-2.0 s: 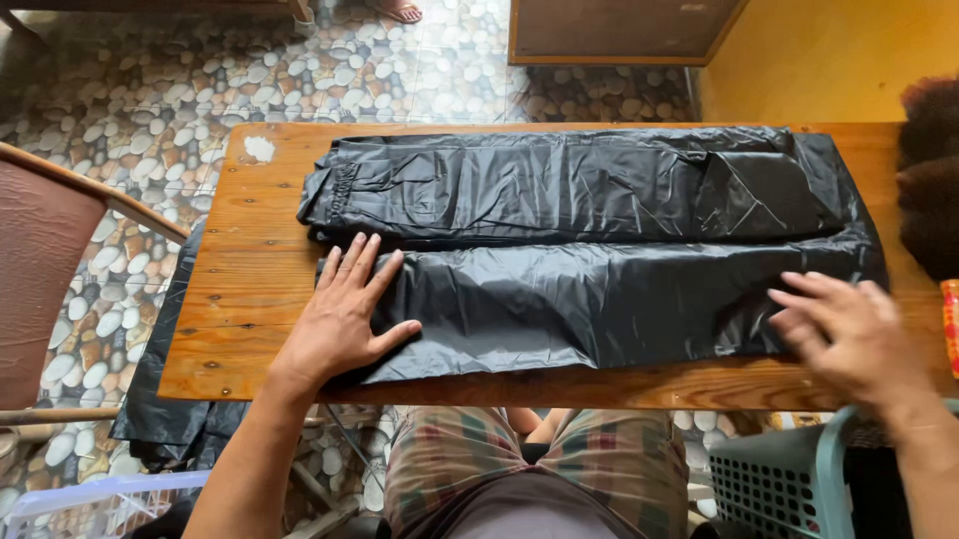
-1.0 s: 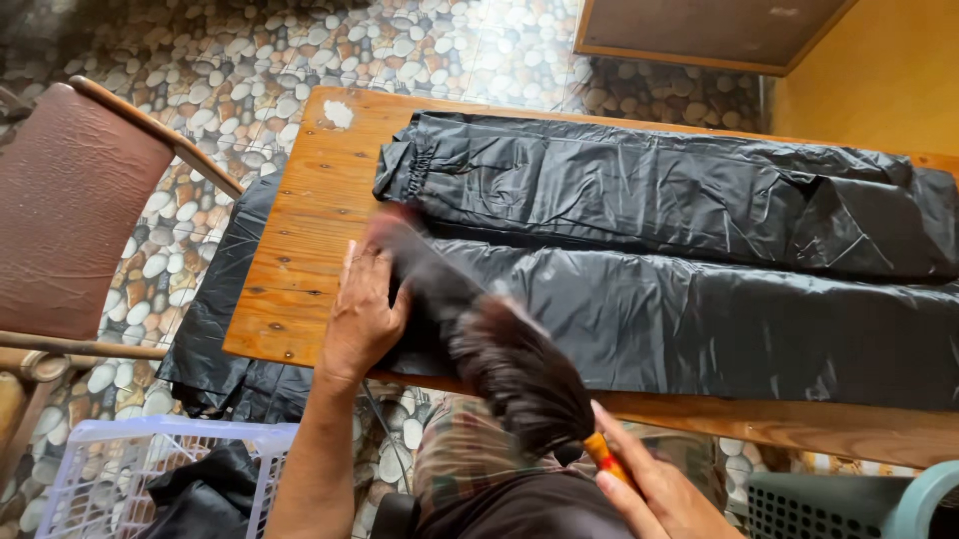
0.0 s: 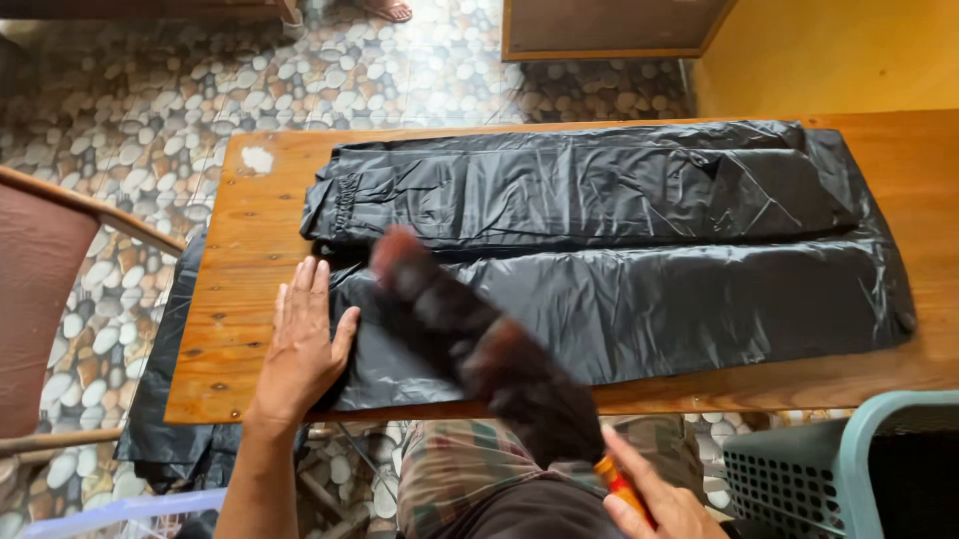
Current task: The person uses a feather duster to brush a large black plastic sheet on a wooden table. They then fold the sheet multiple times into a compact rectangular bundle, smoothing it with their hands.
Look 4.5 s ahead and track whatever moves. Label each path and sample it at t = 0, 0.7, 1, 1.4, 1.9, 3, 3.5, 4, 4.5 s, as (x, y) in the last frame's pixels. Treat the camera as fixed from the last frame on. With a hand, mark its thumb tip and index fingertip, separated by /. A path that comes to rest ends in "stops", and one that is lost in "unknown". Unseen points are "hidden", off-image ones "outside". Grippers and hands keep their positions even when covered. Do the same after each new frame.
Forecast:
feather duster with orange handle: (503, 364) (770, 313) (540, 364) (551, 376) (811, 368) (809, 372) (711, 336) (645, 331) (511, 371)
left hand: (355, 314)/(323, 263) (425, 262)/(421, 221) (408, 241)/(430, 202) (414, 220)/(418, 188) (511, 259)/(519, 208) (533, 209)/(544, 194) (557, 124)/(530, 132) (560, 127)/(542, 127) (557, 148)/(540, 147)
right hand: (616, 489)/(616, 417) (730, 452)/(743, 416) (636, 505)/(628, 438) (655, 529)/(644, 463) (790, 524)/(807, 496) (783, 523)/(784, 510) (752, 477)/(747, 456) (629, 447)/(628, 423) (573, 459)/(563, 432)

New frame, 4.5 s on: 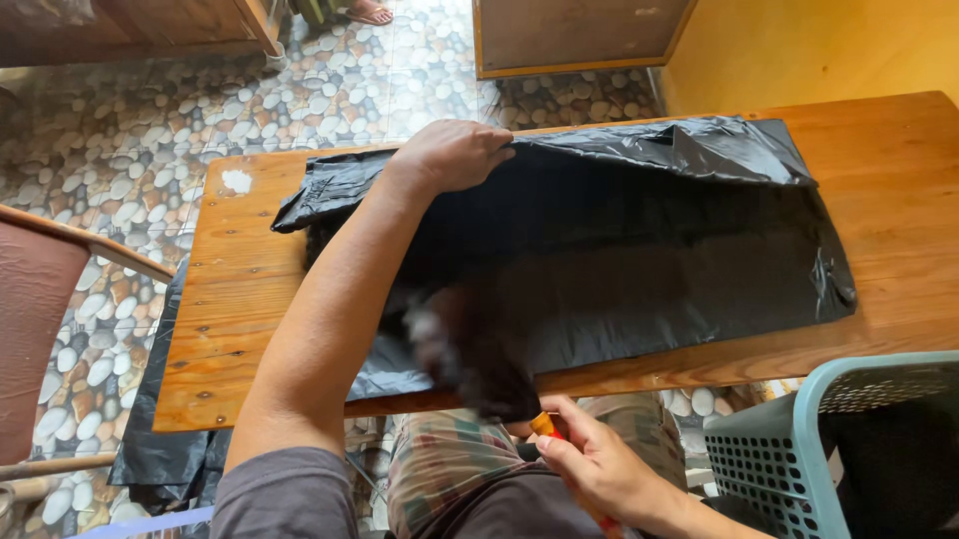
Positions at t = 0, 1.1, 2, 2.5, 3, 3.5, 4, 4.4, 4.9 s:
feather duster with orange handle: (477, 356) (524, 365) (821, 305) (786, 292) (798, 283) (908, 281) (792, 246) (863, 234) (689, 266)
large black plastic sheet: (566, 247) (564, 252) (551, 260) (551, 260) (544, 259) (549, 261) (549, 258) (530, 258) (535, 260)
left hand: (512, 151)/(499, 152) (509, 192)/(491, 193) (515, 244)/(498, 207) (488, 182)/(475, 159) (488, 176)/(477, 159) (492, 248)/(500, 256) (503, 341)/(503, 307) (444, 265)/(425, 257) (372, 163)/(360, 155)
right hand: (544, 438)/(535, 415) (617, 466)/(601, 440) (797, 419)/(802, 417) (774, 414)/(782, 408) (783, 408)/(792, 401) (912, 399)/(866, 424) (824, 390)/(829, 406) (836, 403)/(846, 400) (803, 371)/(797, 329)

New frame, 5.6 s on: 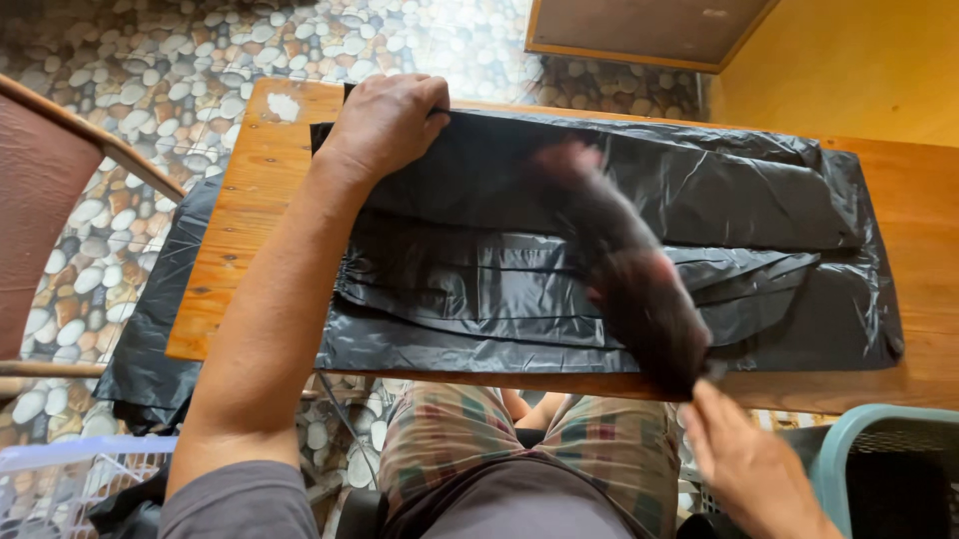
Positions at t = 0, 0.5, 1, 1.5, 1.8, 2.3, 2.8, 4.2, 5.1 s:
feather duster with orange handle: (637, 284) (617, 330) (584, 369) (910, 310) (936, 288) (862, 266) (713, 259) (685, 255) outside
left hand: (444, 114)/(433, 112) (484, 124)/(463, 106) (513, 151)/(477, 139) (496, 166)/(495, 189) (495, 232)/(520, 219) (484, 285)/(515, 260) (480, 306)/(475, 259) (463, 309)/(458, 271) (477, 163)/(466, 131)
right hand: (683, 421)/(690, 381) (689, 457)/(680, 449) (681, 481)/(674, 464) (889, 469)/(866, 455) (948, 474)/(887, 485) (866, 410)/(832, 429) (686, 381)/(691, 371) (686, 369)/(686, 359) outside/(939, 399)

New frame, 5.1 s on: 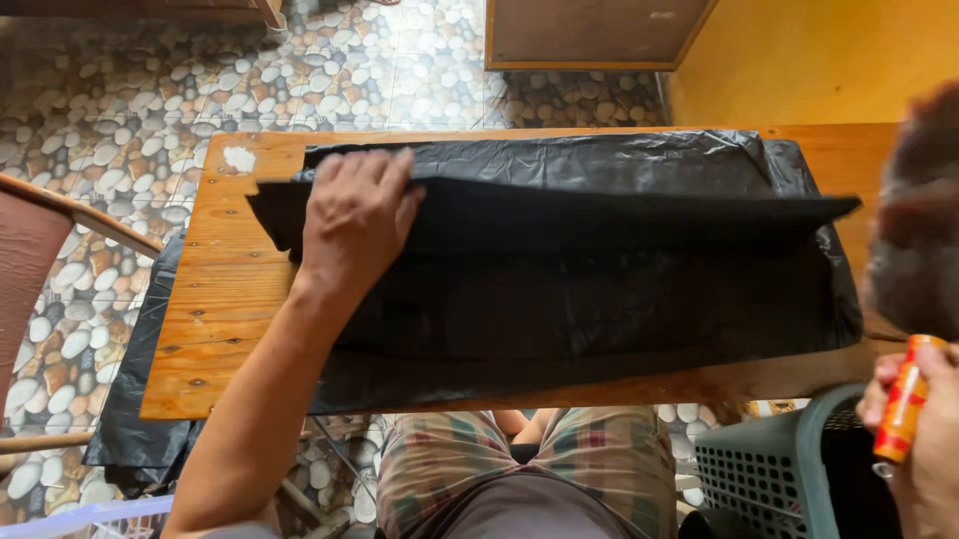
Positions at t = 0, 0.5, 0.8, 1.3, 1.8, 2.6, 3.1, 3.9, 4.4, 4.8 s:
feather duster with orange handle: (920, 247) (781, 250) (437, 323) (803, 271) (598, 314) (839, 249) (467, 300) (888, 294) (759, 255) (689, 254)
left hand: (423, 195)/(408, 166) (380, 237)/(350, 195) (357, 236)/(335, 200) (384, 266)/(370, 213) (456, 365)/(466, 315) (405, 178)/(400, 170) (341, 225)/(331, 198) (335, 228)/(314, 198) (396, 303)/(388, 250) (465, 411)/(472, 365)
right hand: (925, 350)/(899, 369) (764, 362)/(777, 343) (545, 426)/(535, 378) (788, 371)/(799, 362) (661, 457)/(660, 420) (789, 414)/(806, 389) (565, 410)/(559, 364) (845, 345)/(869, 340) (709, 385)/(722, 357) (718, 401)/(725, 362)

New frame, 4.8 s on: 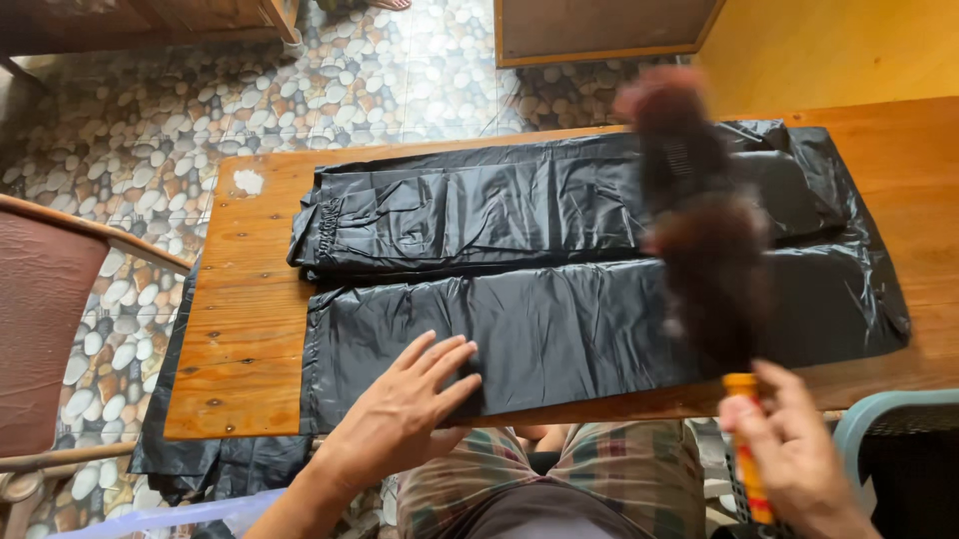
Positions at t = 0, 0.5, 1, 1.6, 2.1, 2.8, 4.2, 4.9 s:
feather duster with orange handle: (704, 255) (907, 208) (693, 240) (802, 175) (594, 189) (934, 128) (917, 153) (917, 153)
large black plastic sheet: (592, 269) (575, 242) (576, 198) (572, 198) (572, 198) (572, 198) (579, 241) (567, 245)
left hand: (469, 427)/(474, 381) (445, 274)/(435, 290) (410, 172)/(374, 132) (333, 172)/(308, 165) (333, 188)/(313, 184) (341, 191)/(306, 187) (389, 223)/(361, 187) (376, 229)/(350, 199)
right hand: (739, 412)/(747, 368) (907, 381)/(903, 370) (718, 402)/(726, 361) (743, 312)/(775, 290) (658, 287)/(658, 252) (890, 198)/(927, 160) (739, 191)/(757, 165) (758, 182)/(755, 171)

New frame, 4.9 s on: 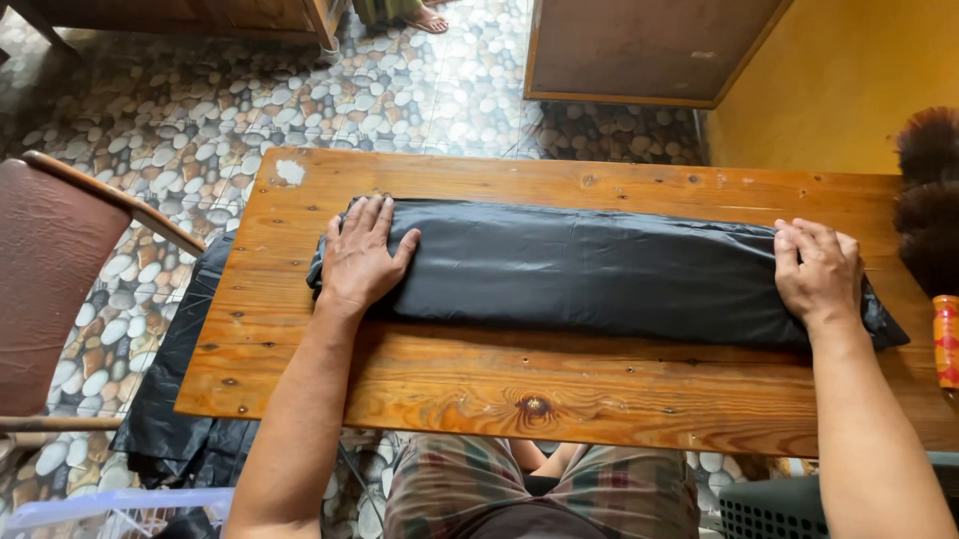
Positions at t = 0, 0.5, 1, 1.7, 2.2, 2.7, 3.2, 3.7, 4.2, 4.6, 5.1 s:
feather duster with orange handle: (932, 228) (932, 228) (932, 228) (932, 228) (932, 228) (932, 228) (947, 221) (712, 304) (776, 286) outside (955, 217)
left hand: (415, 231)/(392, 200) (412, 229)/(389, 197) (413, 230)/(390, 199) (413, 230)/(390, 199) (466, 233)/(458, 198) (679, 264)/(672, 217) (679, 263)/(671, 217) (670, 267)/(669, 222) (678, 265)/(666, 221) stops
right hand: (781, 234)/(778, 224) (781, 235)/(780, 223) (790, 230)/(782, 221) (784, 229)/(782, 222) (782, 231)/(785, 229) (789, 228)/(788, 225) (925, 300)/outside (790, 436)/(797, 380) (838, 394)/(850, 390) outside (733, 267)/(741, 229)

